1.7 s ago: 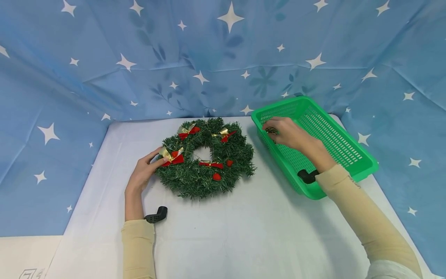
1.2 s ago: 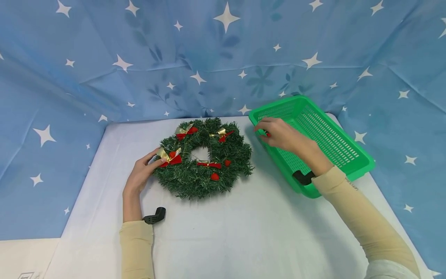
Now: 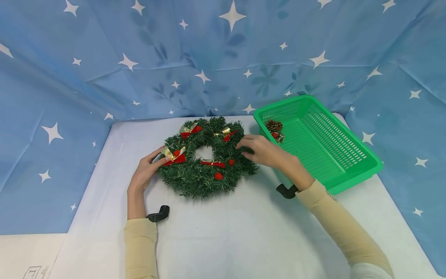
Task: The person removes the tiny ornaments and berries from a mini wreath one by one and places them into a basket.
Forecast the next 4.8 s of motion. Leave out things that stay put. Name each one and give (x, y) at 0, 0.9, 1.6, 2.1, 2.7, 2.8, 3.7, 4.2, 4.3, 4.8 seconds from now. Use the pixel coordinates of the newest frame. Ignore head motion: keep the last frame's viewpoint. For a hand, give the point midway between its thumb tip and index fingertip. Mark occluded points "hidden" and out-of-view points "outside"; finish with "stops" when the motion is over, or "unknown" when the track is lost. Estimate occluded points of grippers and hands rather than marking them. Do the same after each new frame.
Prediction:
right hand: (243, 153) (238, 161) (234, 163) (233, 164) (232, 165) (232, 165) (233, 164) (234, 163) (234, 162) (236, 159)

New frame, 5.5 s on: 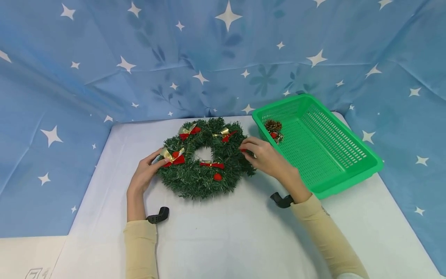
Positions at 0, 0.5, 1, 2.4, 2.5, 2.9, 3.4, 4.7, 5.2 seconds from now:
small red berry ball: (244, 150) (251, 147) (255, 140) (270, 131) (270, 130) (271, 131) (274, 134) stops
right hand: (245, 153) (252, 149) (256, 142) (274, 131) (274, 131) (276, 131) stops

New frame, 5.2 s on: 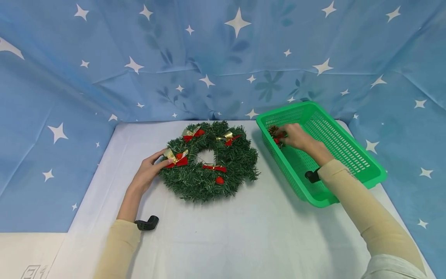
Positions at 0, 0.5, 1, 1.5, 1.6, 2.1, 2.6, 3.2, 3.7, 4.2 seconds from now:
right hand: (282, 138) (283, 137) (281, 133) (273, 131) (271, 132) (261, 136) (254, 143) (245, 154) (238, 166) (233, 175)

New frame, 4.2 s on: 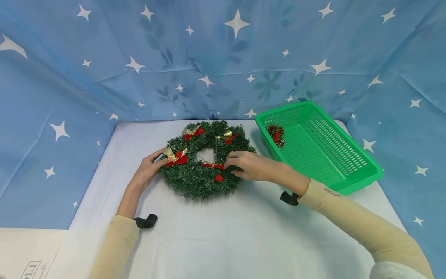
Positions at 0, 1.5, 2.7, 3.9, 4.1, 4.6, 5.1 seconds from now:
small red berry ball: (219, 178) (219, 180) (223, 167) (252, 141) (259, 137) (273, 130) (282, 127)
right hand: (232, 172) (223, 183) (227, 169) (257, 143) (264, 138) (277, 131) (286, 127)

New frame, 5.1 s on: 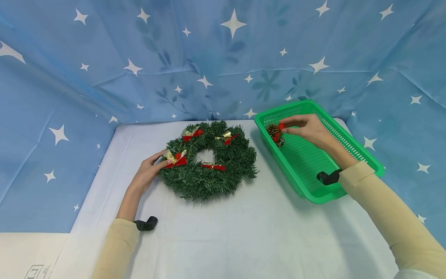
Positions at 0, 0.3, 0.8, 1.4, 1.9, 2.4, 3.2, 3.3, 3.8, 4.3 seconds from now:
small red berry ball: (282, 126) (283, 127) (284, 129) (288, 133) (286, 136) stops
right hand: (285, 126) (287, 127) (288, 128) (292, 133) (291, 136) (290, 134) (287, 123) (285, 122) (275, 119) (266, 120)

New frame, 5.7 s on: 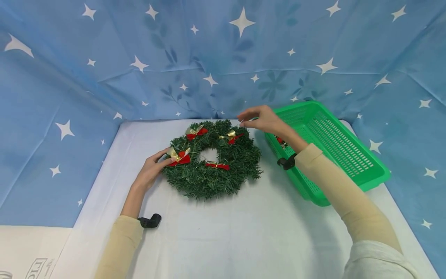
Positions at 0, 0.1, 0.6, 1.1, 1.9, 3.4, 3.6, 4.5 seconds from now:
small red berry ball: (205, 131) (205, 131) (205, 131) (205, 131) (205, 131) (203, 131) (205, 129) (217, 127)
right hand: (243, 122) (241, 122) (231, 122) (222, 124) (213, 127) (206, 130) (207, 129) (219, 126)

